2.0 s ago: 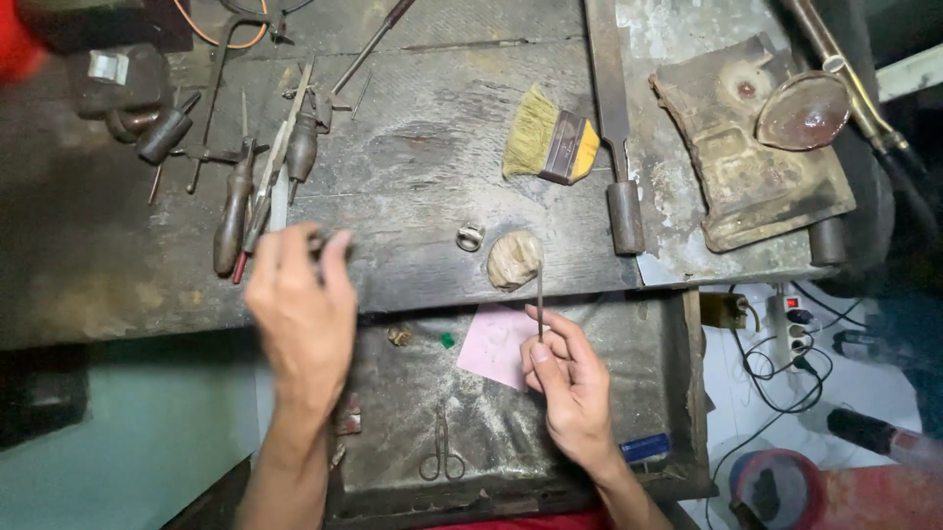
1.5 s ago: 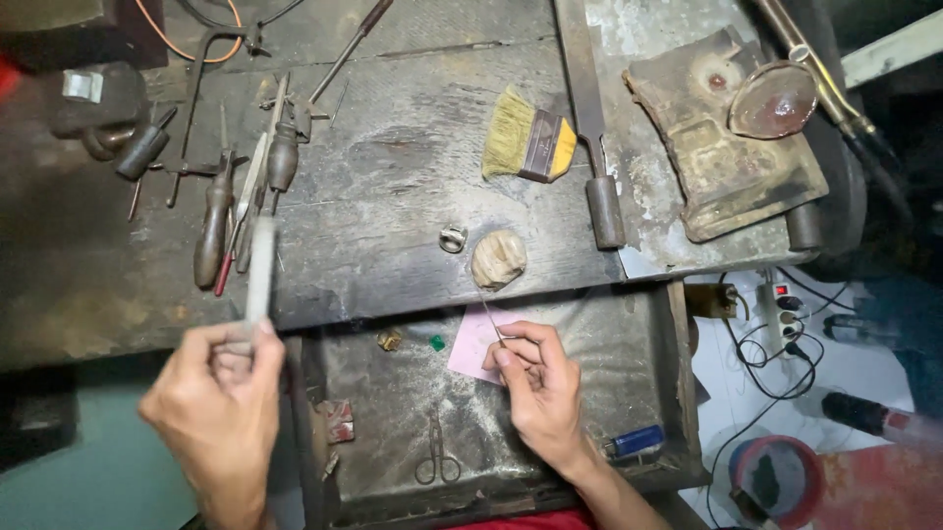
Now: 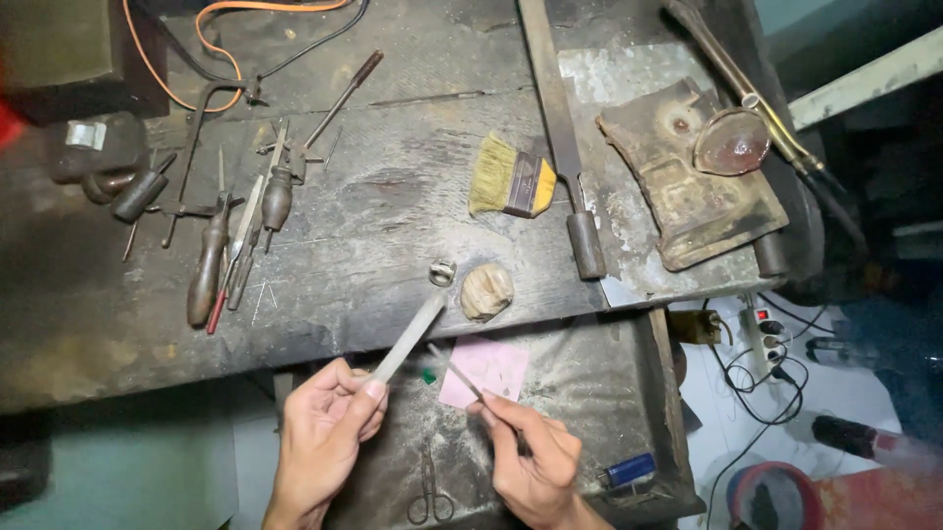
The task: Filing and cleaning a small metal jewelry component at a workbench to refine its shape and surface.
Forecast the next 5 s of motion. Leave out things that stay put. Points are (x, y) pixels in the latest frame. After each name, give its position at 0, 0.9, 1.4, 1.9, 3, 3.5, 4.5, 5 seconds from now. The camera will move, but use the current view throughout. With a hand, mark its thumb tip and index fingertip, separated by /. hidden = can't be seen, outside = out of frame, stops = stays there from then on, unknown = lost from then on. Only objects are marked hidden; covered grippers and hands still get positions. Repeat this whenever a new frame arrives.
thin metal needle file: (463, 378) (521, 331) (538, 336) (524, 321) (463, 321) (453, 296) (461, 330) (454, 308)
white wax candle stick: (405, 344) (294, 297) stops
silver metal ring: (442, 272) (442, 272) (442, 272) (442, 269) (444, 300) (448, 294) stops
left hand: (381, 386)/(356, 408) (282, 327)/(265, 313) (469, 404)/(451, 406) (444, 281)/(447, 262) (443, 307)/(446, 297) stops
right hand: (484, 411)/(481, 400) (530, 372)/(523, 355) (543, 372)/(535, 358) (530, 364)/(524, 353) (484, 356)/(478, 331) (473, 345)/(461, 317) (479, 367)/(466, 339) (474, 350)/(458, 329)

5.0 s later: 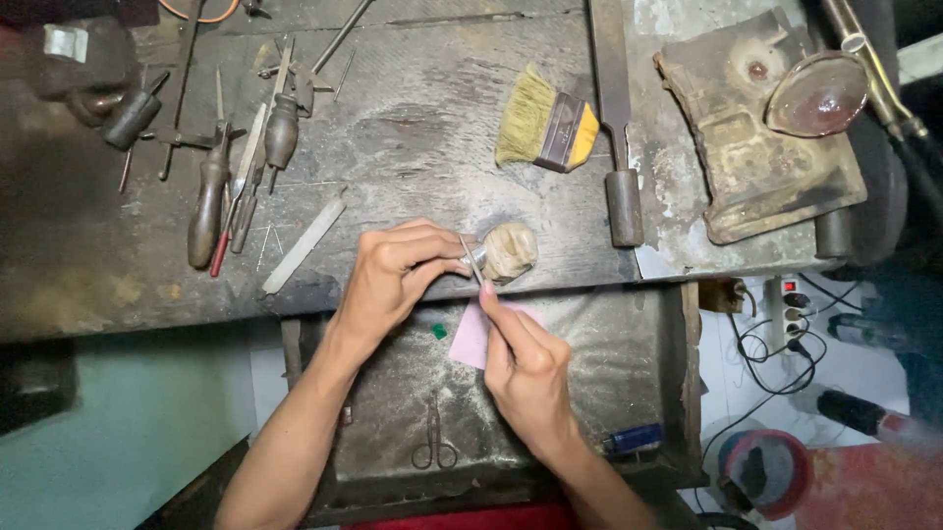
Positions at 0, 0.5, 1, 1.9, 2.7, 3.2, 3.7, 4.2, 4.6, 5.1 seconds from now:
thin metal needle file: (476, 271) (468, 249) (475, 271) (482, 295) (481, 293) (481, 286) (469, 256) (479, 291) (477, 291) (472, 257)
right hand: (494, 318)/(479, 295) (491, 304)/(477, 273) (491, 318)/(481, 285) (500, 336)/(477, 320) (496, 334)/(484, 307) (498, 332)/(482, 308) (494, 315)/(477, 282) (496, 337)/(481, 304) (495, 335)/(482, 303) (489, 314)/(478, 283)

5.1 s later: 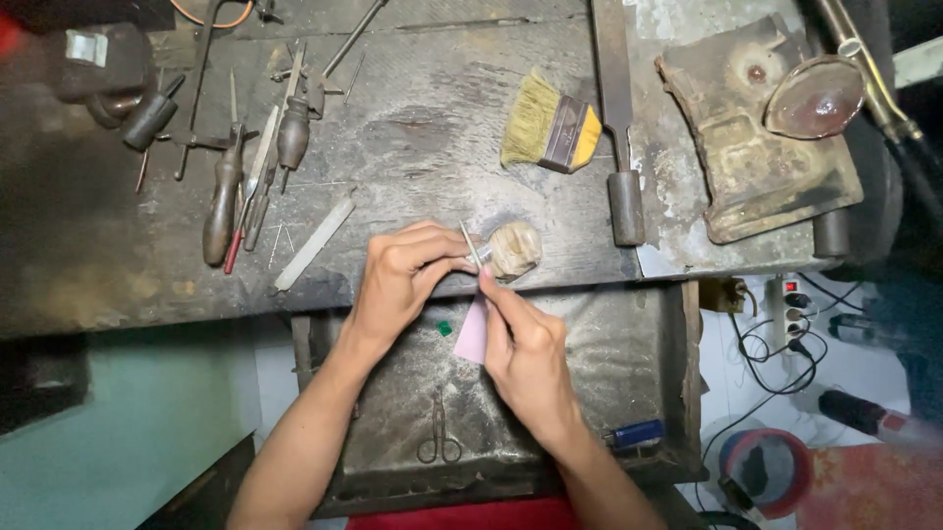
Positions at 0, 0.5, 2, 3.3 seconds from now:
thin metal needle file: (476, 255) (478, 272) (482, 290) (478, 259)
right hand: (493, 310)/(482, 280) (491, 319)/(482, 288) (496, 330)/(483, 301) (499, 312)/(478, 292)

